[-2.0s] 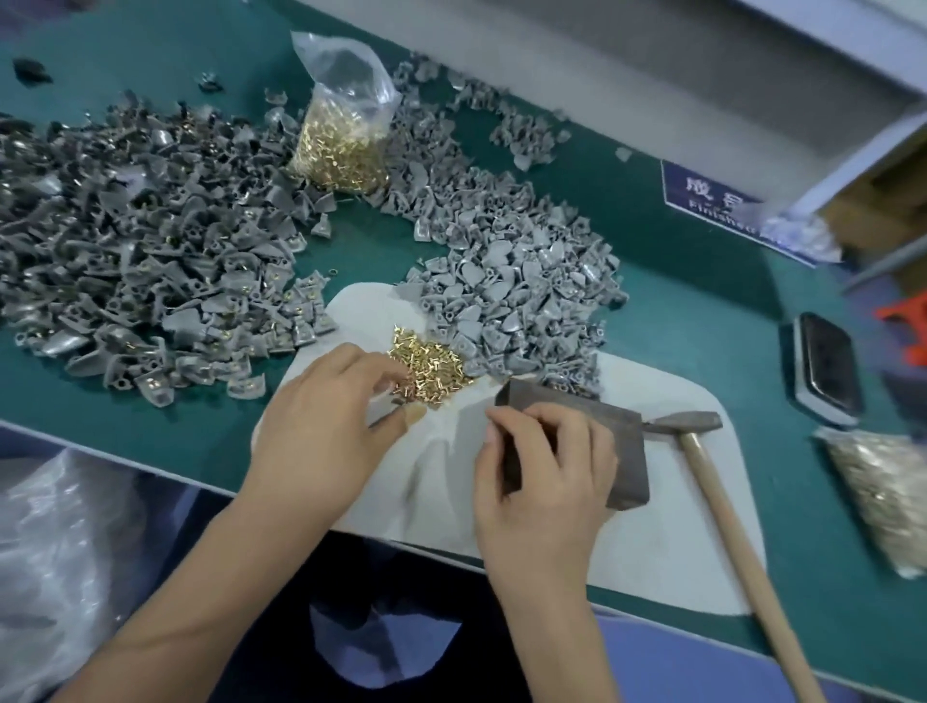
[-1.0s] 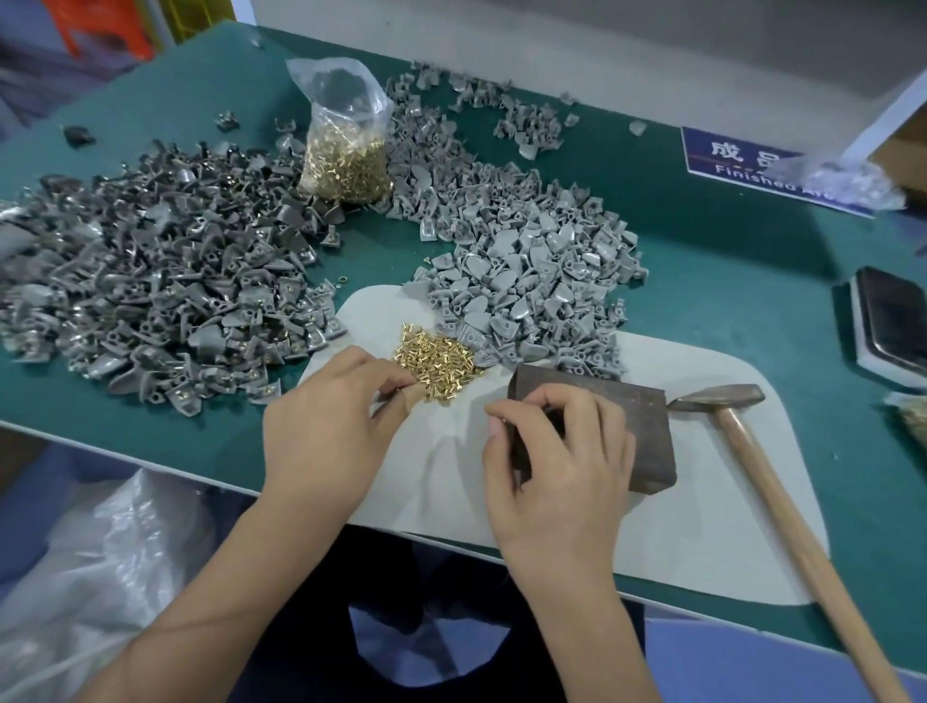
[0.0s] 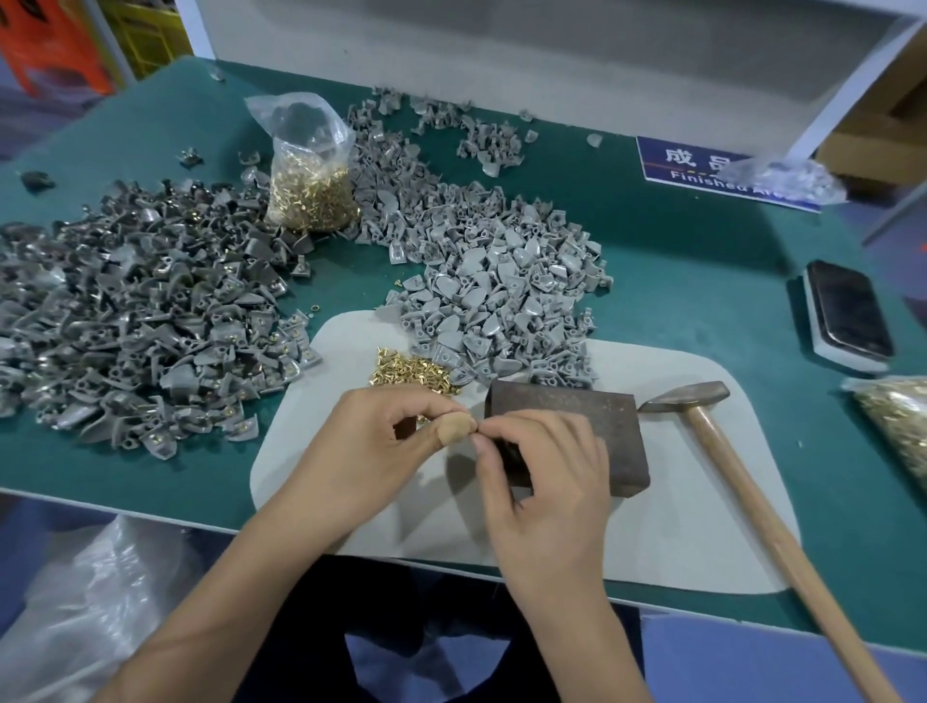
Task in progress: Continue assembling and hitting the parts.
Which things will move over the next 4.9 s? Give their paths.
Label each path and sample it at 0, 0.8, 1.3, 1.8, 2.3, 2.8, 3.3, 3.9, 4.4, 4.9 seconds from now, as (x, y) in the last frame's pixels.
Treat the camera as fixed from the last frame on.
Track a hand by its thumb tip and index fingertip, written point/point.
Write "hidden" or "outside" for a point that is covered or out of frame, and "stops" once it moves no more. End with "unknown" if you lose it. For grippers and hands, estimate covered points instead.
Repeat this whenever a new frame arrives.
small gray plastic clip: hidden (478, 370) (568, 438) (567, 439) (562, 438) (564, 438) (564, 436) (566, 440) (571, 440) (574, 439)
tiny brass rivet: (475, 429) (486, 430) (570, 432) (565, 433) hidden hidden hidden (564, 435) (572, 437) (574, 436)
left hand: (474, 415)/(479, 422) (467, 372)/(461, 367) (565, 439)/(559, 428) (562, 442)/(556, 432) (555, 439)/(552, 431) (555, 438)/(549, 431) (545, 437)/(550, 427) (560, 438)/(555, 431) (559, 433)/(553, 434) (562, 432)/(557, 428)
right hand: (480, 435)/(477, 430) (500, 436)/(498, 434) (578, 436)/(573, 440) (574, 433)/(565, 444) (568, 428)/(566, 431) (579, 436)/(575, 447) (576, 422)/(566, 437) (579, 434)/(572, 449) (706, 440)/(728, 423) (703, 452)/(679, 430)

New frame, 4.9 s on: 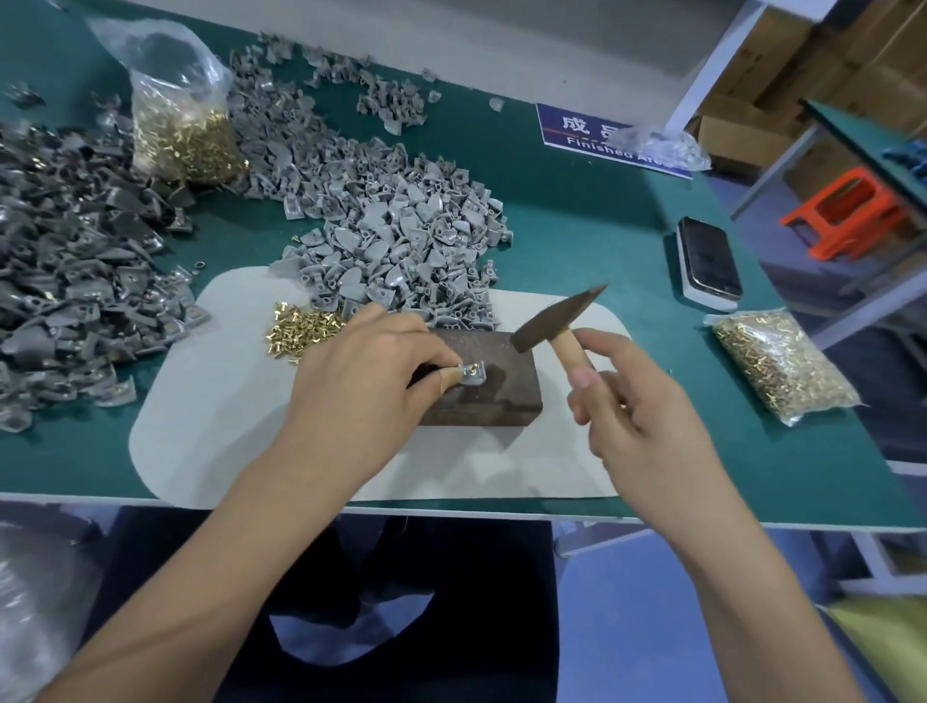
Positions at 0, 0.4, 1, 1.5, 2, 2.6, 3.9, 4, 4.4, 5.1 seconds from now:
wooden-handled hammer: (568, 345) (552, 327) (570, 315) (609, 344) (596, 358) stops
small gray plastic clip: (472, 373) (472, 372) (472, 373) (471, 375) (365, 370) (102, 391) hidden hidden hidden hidden
left hand: (461, 366)/(457, 364) (459, 369)/(457, 362) (460, 370)/(458, 363) (460, 371)/(457, 365) (353, 379)/(351, 367) (105, 414)/(96, 409) (335, 370)/(314, 329) (327, 369)/(307, 323) (327, 367)/(327, 353) (343, 371)/(283, 348)
right hand: (581, 369)/(560, 351) (570, 347)/(547, 310) (578, 344)/(564, 305) (620, 382)/(605, 336) (389, 376)/(384, 367) (131, 414)/(114, 378) (426, 330)/(411, 322) (424, 331)/(411, 324) stops

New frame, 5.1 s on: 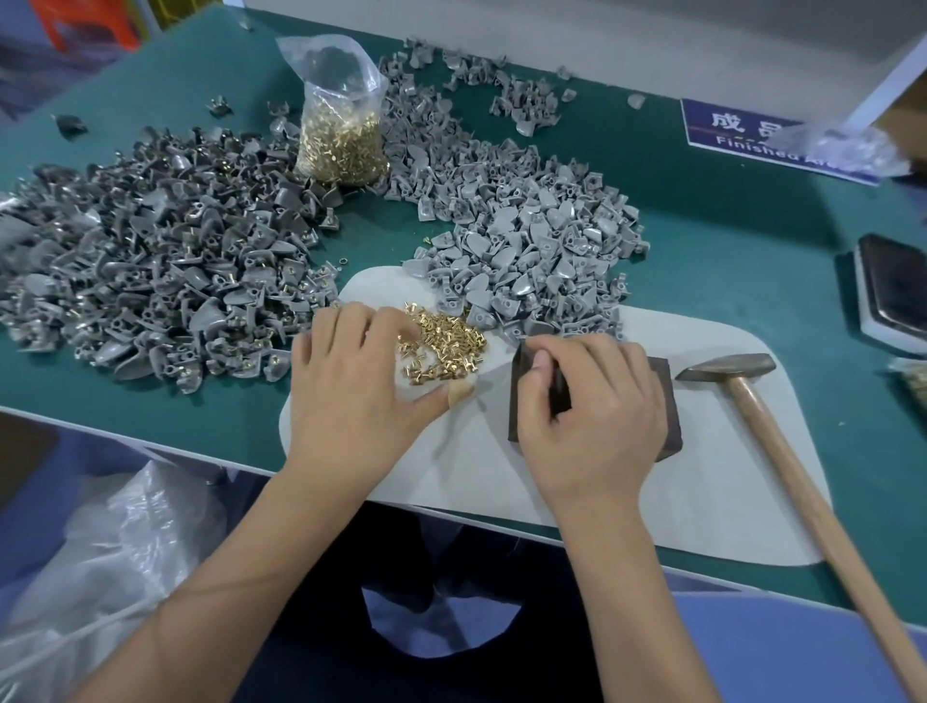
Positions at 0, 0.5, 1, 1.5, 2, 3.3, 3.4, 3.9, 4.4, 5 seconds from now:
small gray plastic clip: hidden hidden hidden hidden hidden hidden hidden (521, 325) (544, 293) (552, 345)
tiny brass rivet: hidden hidden hidden hidden (466, 381) (546, 340) (568, 339) (571, 343) hidden hidden
left hand: (469, 379)/(413, 349) (475, 373)/(384, 365) (465, 375)/(450, 373) (452, 374)/(457, 362) (465, 379)/(434, 391) (517, 301)/(532, 330) (496, 308)/(510, 307) (518, 329)/(527, 297) (544, 302)/(557, 288) (581, 339)/(553, 358)
right hand: (552, 353)/(537, 344) (555, 355)/(538, 344) (551, 354)/(534, 343) (551, 355)/(533, 344) (550, 355)/(533, 345) (568, 348)/(565, 343) (592, 343)/(582, 345) (596, 345)/(586, 347) (620, 346)/(605, 342) (625, 345)/(610, 341)

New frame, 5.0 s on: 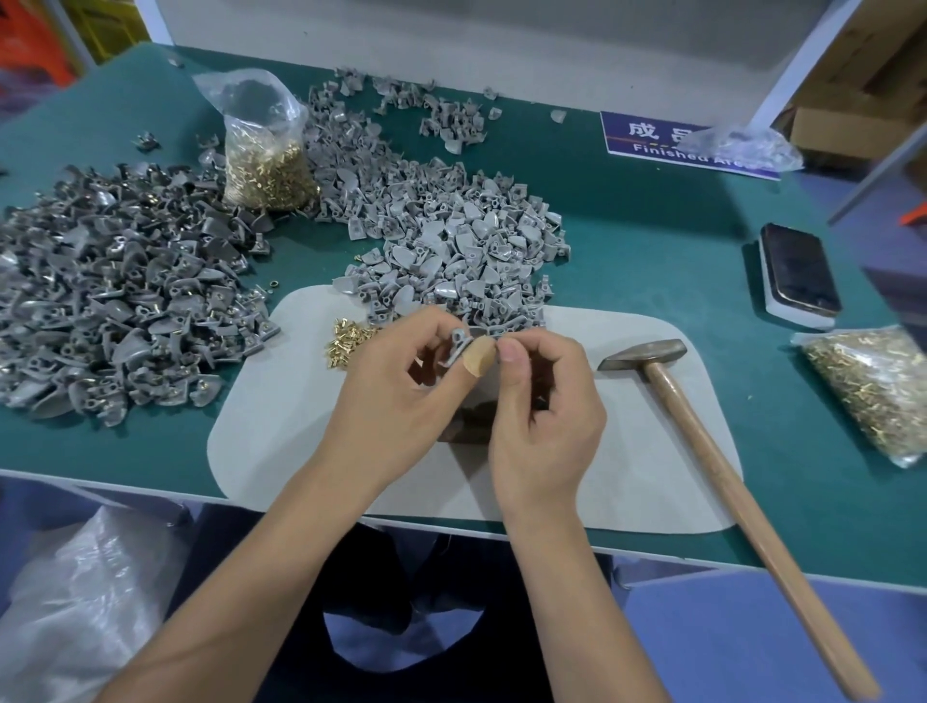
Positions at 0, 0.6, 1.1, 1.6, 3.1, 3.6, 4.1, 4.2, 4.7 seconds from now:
small gray plastic clip: (459, 345) (410, 341) (387, 332) (415, 326) (480, 386) (483, 378) hidden hidden hidden
left hand: (483, 337)/(464, 358) (415, 345)/(439, 335) (388, 336)/(408, 294) (412, 331)/(426, 285) (477, 373)/(480, 361) (471, 368)/(475, 365) (391, 317)/(402, 330) (387, 317)/(396, 329) (386, 321)/(391, 322)
right hand: (524, 339)/(514, 337) (477, 350)/(473, 353) (483, 347)/(478, 351) (500, 344)/(494, 344) (491, 367)/(488, 368) (515, 365)/(501, 358) (471, 347)/(471, 326) (459, 349)/(459, 339) (479, 343)/(467, 344)

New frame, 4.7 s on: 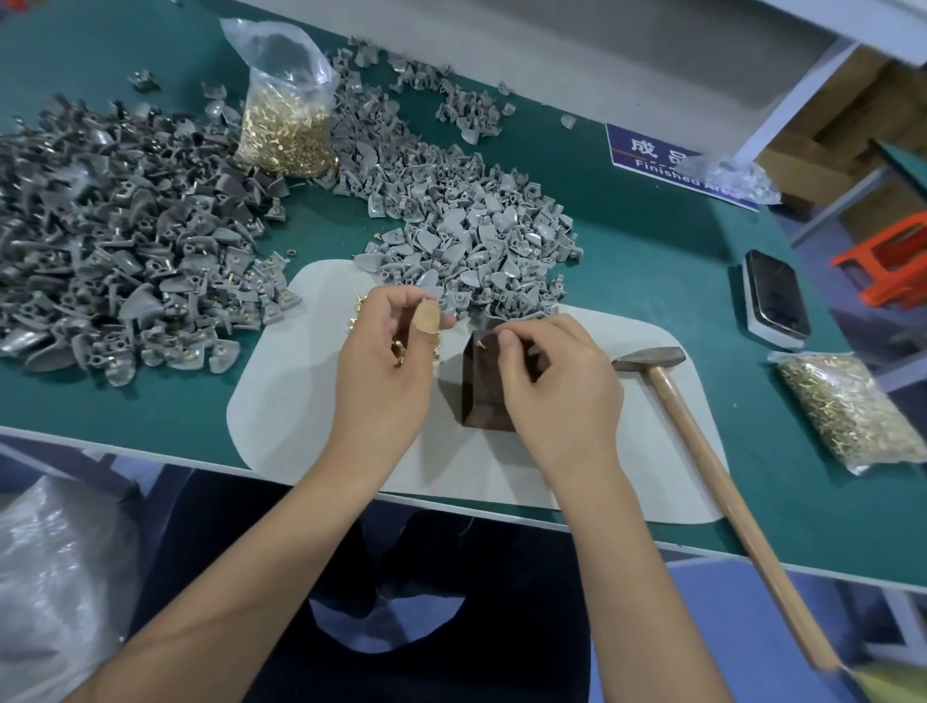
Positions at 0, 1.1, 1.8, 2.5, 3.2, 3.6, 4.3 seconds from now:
small gray plastic clip: hidden (501, 344) (504, 361) stops
tiny brass rivet: (484, 344) hidden (505, 355) stops
left hand: (428, 302)/(430, 304) (493, 347)/(497, 330) (499, 359)/(500, 348) stops
right hand: (511, 334)/(498, 333) (566, 342)/(560, 334) (515, 360)/(511, 359) (510, 352)/(505, 360) (513, 358)/(506, 356) (522, 364)/(510, 358) (515, 362)/(529, 304)

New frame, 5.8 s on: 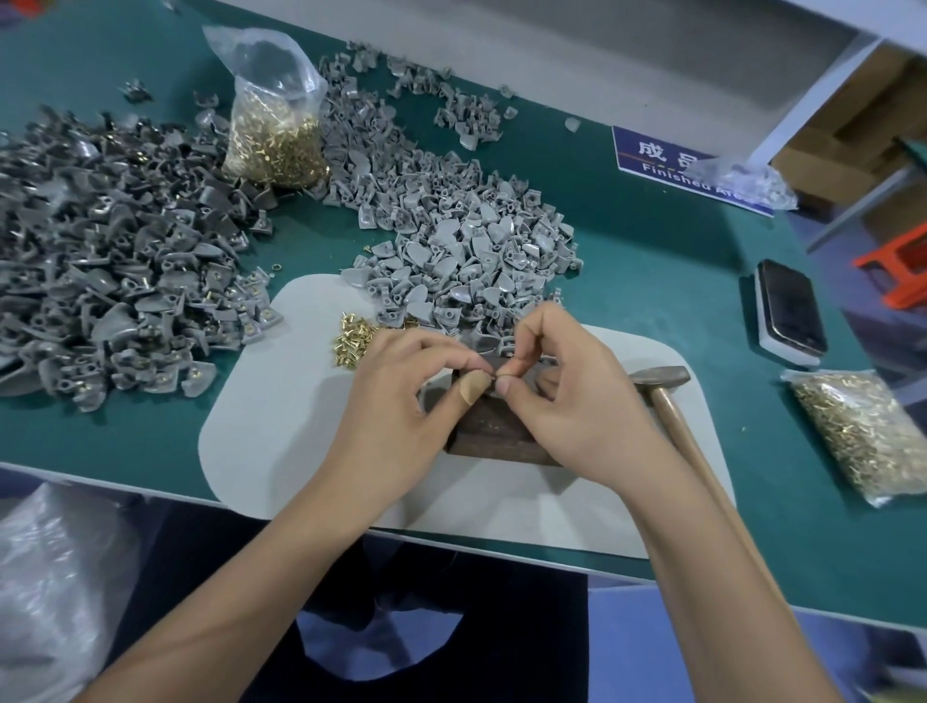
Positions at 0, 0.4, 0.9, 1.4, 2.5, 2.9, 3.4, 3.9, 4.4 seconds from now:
wooden-handled hammer: (663, 404) (663, 404) (663, 404) (669, 397) (582, 389) (583, 387) (617, 371) (605, 377) (611, 376)
small gray plastic clip: (491, 384) (492, 382) (500, 386) (512, 400) stops
tiny brass rivet: (494, 377) (494, 376) (500, 383) (512, 397) stops
left hand: (485, 374)/(486, 367) (485, 373)/(484, 366) (485, 385)/(488, 376) (495, 399)/(497, 381) (498, 398)/(499, 392) (497, 398)/(495, 392) (495, 394)/(492, 389) (495, 399)/(499, 392) (496, 397)/(500, 391)
right hand: (506, 380)/(521, 360) (506, 383)/(520, 359) (651, 396)/(666, 383) (694, 431)/(687, 436) (608, 429)/(597, 373) (609, 424)/(593, 368) (633, 418)/(614, 370) (622, 423)/(609, 369) (621, 424)/(608, 369)

